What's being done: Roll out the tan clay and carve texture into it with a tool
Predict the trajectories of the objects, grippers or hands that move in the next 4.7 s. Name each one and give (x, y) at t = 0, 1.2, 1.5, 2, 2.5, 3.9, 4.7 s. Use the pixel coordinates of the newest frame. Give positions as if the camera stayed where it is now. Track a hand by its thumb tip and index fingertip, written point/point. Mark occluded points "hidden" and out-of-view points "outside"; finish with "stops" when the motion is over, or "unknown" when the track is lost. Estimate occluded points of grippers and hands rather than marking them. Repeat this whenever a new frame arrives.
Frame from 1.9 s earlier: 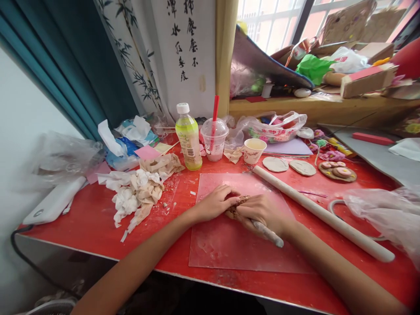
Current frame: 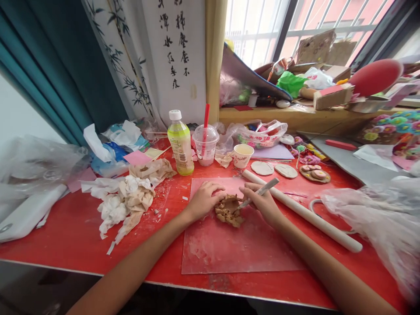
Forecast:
gray carving tool: (259, 192) (263, 181) (259, 183) (259, 182) (262, 183) (260, 185) (259, 186)
right hand: (242, 187)/(251, 200) (248, 176)/(251, 185) (244, 180)/(250, 191) (244, 180)/(249, 190) (250, 180)/(257, 190) (244, 185)/(246, 191) (244, 188)/(247, 193)

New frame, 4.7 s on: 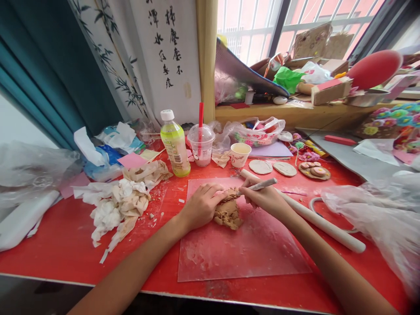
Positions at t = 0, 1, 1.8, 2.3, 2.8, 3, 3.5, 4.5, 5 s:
gray carving tool: (257, 186) (257, 187) (255, 192) (262, 191) (260, 188) (282, 182) (279, 176) (261, 191) (259, 191)
left hand: (222, 201)/(229, 195) (220, 201)/(229, 194) (219, 201)/(228, 195) (214, 197)/(226, 197) (216, 198)/(226, 198) (219, 200)/(227, 199) (217, 200)/(228, 198) (220, 200)/(227, 198) (217, 198)/(224, 200)
right hand: (242, 189)/(245, 194) (243, 188)/(251, 195) (237, 191)/(244, 198) (243, 185)/(250, 194) (244, 181)/(251, 190) (259, 175)/(264, 187) (260, 173)/(268, 182) (243, 185)/(252, 195) (242, 189)/(252, 196)

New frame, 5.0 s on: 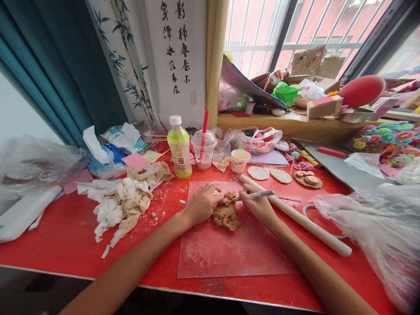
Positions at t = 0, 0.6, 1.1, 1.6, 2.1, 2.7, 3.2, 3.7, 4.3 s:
gray carving tool: (257, 194) (257, 197) (261, 193) (264, 188) (259, 192) (264, 189) (246, 205) (233, 192) (233, 192)
left hand: (216, 200)/(223, 202) (217, 203)/(225, 199) (227, 216)/(227, 187) (221, 205)/(229, 190) (232, 213)/(238, 197) (227, 204)/(232, 191) (220, 192)/(224, 190) (221, 192)/(223, 192) (220, 191)/(222, 202)
right hand: (240, 192)/(250, 199) (239, 188)/(234, 186) (246, 182)/(237, 181) (250, 178)/(239, 178) (244, 185)/(233, 182) (248, 182)/(235, 180) (243, 198)/(230, 183) (246, 247)/(233, 192) (239, 193)/(237, 202)

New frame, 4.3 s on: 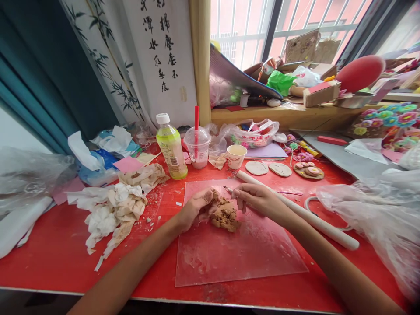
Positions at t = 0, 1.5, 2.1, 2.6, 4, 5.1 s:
tan clay lump: (224, 215) (223, 216) (224, 229) stops
translucent plastic mat: (236, 231) (236, 231) (236, 231) (236, 231) (235, 233) (237, 245)
small tan clay piece: (213, 196) (212, 211) (200, 196) (202, 199) hidden hidden
left hand: (215, 191)/(218, 203) (228, 212)/(221, 219) (208, 201)/(213, 202) (210, 202)/(215, 206) (199, 186)/(201, 179) (196, 187)/(198, 187)
right hand: (235, 192)/(234, 202) (226, 202)/(235, 224) (236, 187)/(235, 194) (243, 183)/(237, 177) (244, 179)/(242, 183) (245, 181)/(238, 180)

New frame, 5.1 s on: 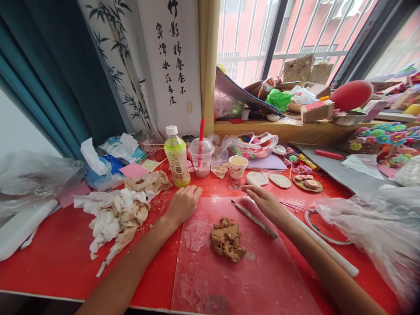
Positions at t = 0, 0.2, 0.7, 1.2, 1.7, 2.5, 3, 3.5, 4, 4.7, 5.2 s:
small tan clay piece: hidden hidden hidden hidden hidden hidden (231, 192) (231, 193) (232, 195) (219, 209) (212, 202)
left hand: (199, 195)/(200, 195) (206, 198)/(200, 200) (200, 190)/(191, 205) (195, 188)/(190, 197) (201, 192)/(193, 198) (200, 191)/(204, 182) (216, 212)/(212, 192) (220, 212)/(224, 203) (227, 224)/(229, 217) (217, 203)/(225, 192) (219, 208)/(217, 199)
right hand: (247, 190)/(240, 189) (241, 200)/(235, 195) (246, 196)/(240, 185) outside/(222, 292) outside/(235, 290) (229, 187)/(215, 189) (237, 188)/(232, 193) (248, 183)/(251, 201) (242, 184)/(234, 185) (230, 193)/(213, 202) (241, 190)/(210, 201)

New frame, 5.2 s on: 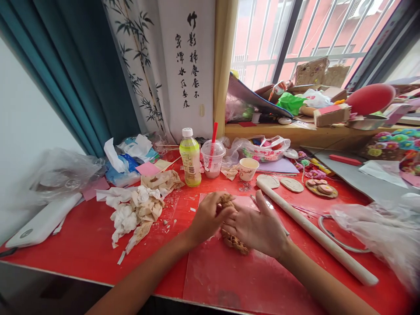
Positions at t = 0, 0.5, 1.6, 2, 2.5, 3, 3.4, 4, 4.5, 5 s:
small tan clay piece: (226, 201) (206, 187) (213, 194) (211, 196) (203, 200) (210, 197) (234, 217) hidden hidden (248, 208)
left hand: (233, 207)/(230, 198) (205, 178)/(210, 184) (223, 194)/(219, 191) (223, 197)/(219, 194) (209, 184)/(204, 201) (216, 188)/(216, 195) (232, 210)/(236, 190) (229, 206)/(230, 208) (233, 213)/(239, 208) (217, 200)/(223, 203)
right hand: (255, 190)/(225, 200) (248, 192)/(218, 195) (274, 181)/(234, 185) (280, 180)/(240, 176) (282, 180)/(243, 172) (241, 193)/(227, 199) (234, 208)/(226, 204) (242, 194)/(240, 197) (229, 209)/(223, 207) (244, 194)/(240, 192)

